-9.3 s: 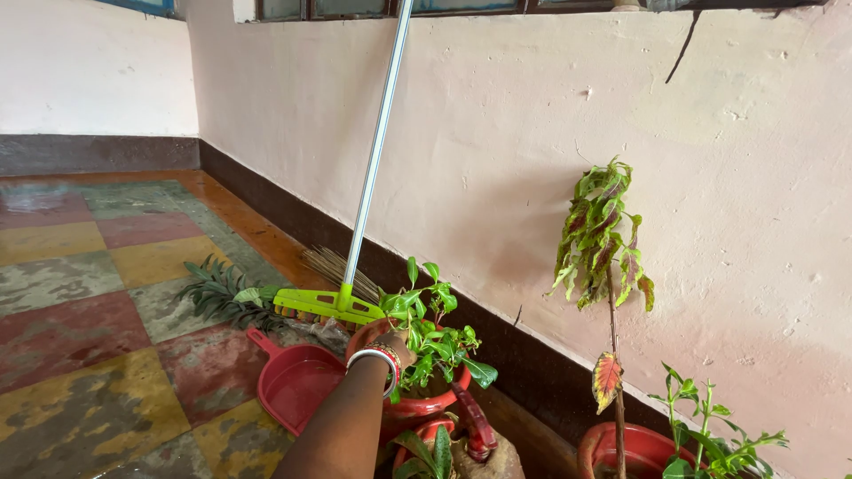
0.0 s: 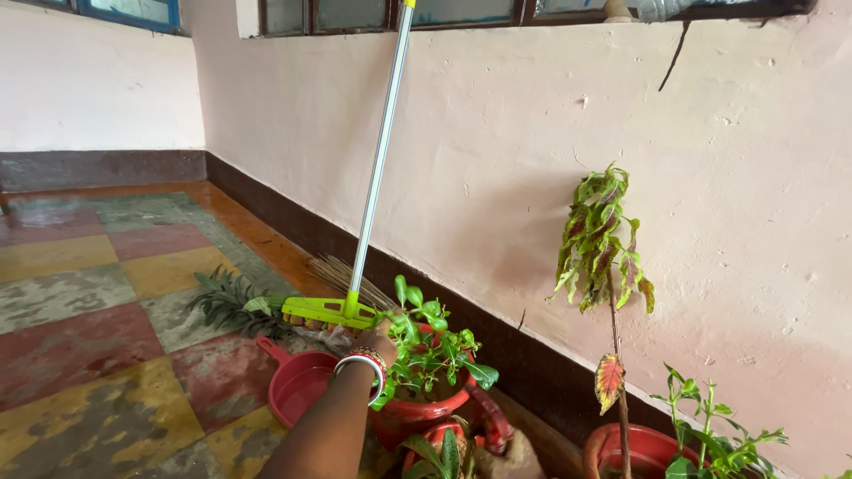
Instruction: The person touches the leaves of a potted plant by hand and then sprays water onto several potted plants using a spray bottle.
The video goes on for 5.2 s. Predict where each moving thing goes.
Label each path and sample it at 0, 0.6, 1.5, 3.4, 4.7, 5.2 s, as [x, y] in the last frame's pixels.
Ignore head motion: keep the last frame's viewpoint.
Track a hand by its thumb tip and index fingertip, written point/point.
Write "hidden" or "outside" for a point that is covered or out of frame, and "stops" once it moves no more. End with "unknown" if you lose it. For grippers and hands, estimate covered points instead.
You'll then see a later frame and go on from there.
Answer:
orange spray bottle with red trigger head: [495, 452] [521, 420] [639, 424] outside outside outside
left hand: [387, 346]/[393, 311] [395, 364]/[406, 329] [409, 299]/[397, 287] unknown
right hand: [481, 471]/[486, 418] [497, 401]/[494, 386] [606, 379]/[606, 370] outside outside outside

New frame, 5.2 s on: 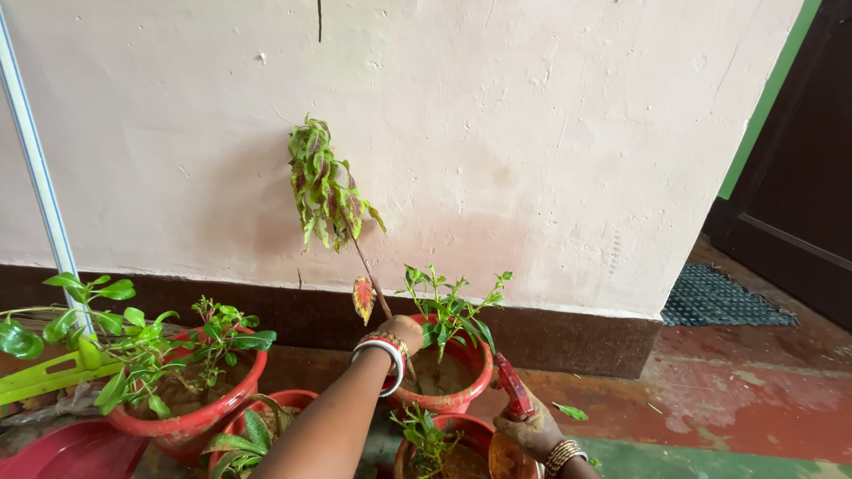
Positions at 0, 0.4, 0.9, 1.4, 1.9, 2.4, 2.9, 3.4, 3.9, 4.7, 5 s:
orange spray bottle with red trigger head: [514, 434] [522, 439] [535, 428] [528, 417] [524, 412] [517, 407] [508, 397] [515, 397] stops
left hand: [412, 345]/[412, 347] [442, 339]/[444, 343] [475, 330]/[477, 336] [460, 325]/[460, 330] [438, 341]/[437, 343] [434, 325]/[411, 319] [436, 333]/[417, 330] [439, 334]/[430, 341] [439, 335]/[423, 337] [434, 333]/[423, 336] [434, 334]/[433, 348]
right hand: [496, 425]/[495, 387] [507, 426]/[504, 386] [520, 409]/[517, 385] [508, 408]/[505, 401] [509, 399]/[504, 380] [497, 388]/[490, 370] [493, 394]/[487, 376] [497, 387]/[488, 357] [500, 384]/[492, 360] [497, 390]/[497, 380] [496, 383]/[492, 368]

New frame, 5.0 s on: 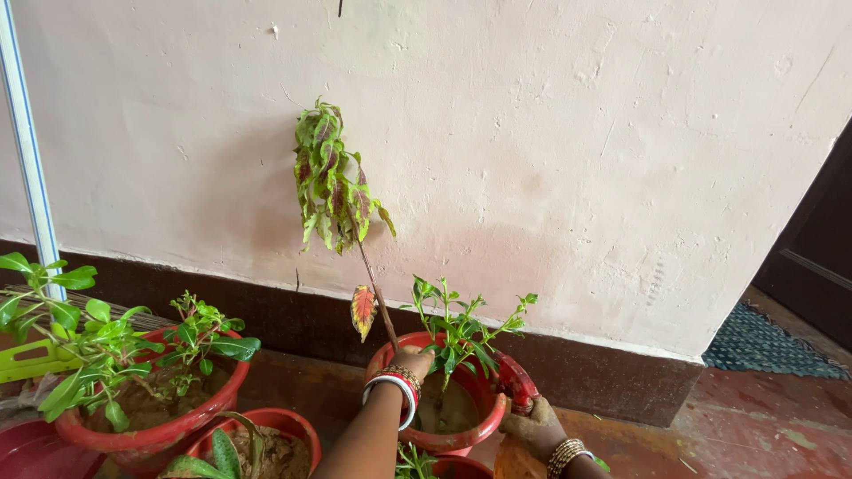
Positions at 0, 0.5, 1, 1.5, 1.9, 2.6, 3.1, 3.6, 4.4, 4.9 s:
orange spray bottle with red trigger head: [518, 432] [519, 432] [512, 435] [516, 436] [517, 436] [504, 438] [505, 436] [517, 434] [523, 449] [513, 475]
left hand: [431, 350]/[428, 366] [430, 352]/[427, 363] [432, 353]/[428, 367] [432, 353]/[428, 361] [431, 348]/[427, 355] [434, 336]/[433, 337] [433, 337]/[430, 338] [434, 338]/[429, 339] [437, 345]/[433, 349] [446, 346]/[445, 354]
right hand: [496, 415]/[494, 396] [497, 418]/[495, 392] [495, 424]/[489, 401] [496, 421]/[493, 401] [496, 421]/[493, 395] [485, 432]/[478, 408] [487, 429]/[480, 406] [496, 417]/[491, 380] [508, 425]/[507, 409] [491, 460]/[489, 429]

